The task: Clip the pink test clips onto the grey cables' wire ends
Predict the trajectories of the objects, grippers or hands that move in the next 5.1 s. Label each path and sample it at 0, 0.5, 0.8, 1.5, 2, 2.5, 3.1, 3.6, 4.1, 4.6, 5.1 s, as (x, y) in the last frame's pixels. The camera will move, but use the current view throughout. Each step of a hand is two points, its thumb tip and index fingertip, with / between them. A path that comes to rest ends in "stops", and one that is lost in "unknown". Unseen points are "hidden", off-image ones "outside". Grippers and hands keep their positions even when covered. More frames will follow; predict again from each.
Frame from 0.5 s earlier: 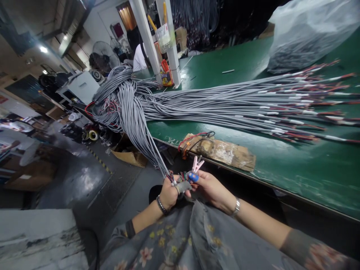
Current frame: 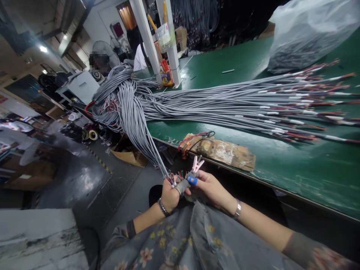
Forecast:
left hand: (188, 179)/(189, 192) (186, 176)/(187, 184) (194, 176)/(194, 184) (194, 179)/(192, 187) (191, 175)/(192, 185) (192, 178)/(191, 188) (191, 174)/(192, 184) (188, 178)/(190, 186) (189, 173)/(190, 186) (188, 177)/(189, 188) (193, 179)/(192, 186)
right hand: (188, 178)/(189, 180) (202, 166)/(196, 173) (201, 160)/(195, 171) (203, 155)/(192, 162) (201, 159)/(192, 162) (202, 157)/(193, 162) (202, 159)/(191, 163) (205, 156)/(194, 162) (202, 160)/(193, 160) (202, 168)/(193, 171) (192, 176)/(194, 181)

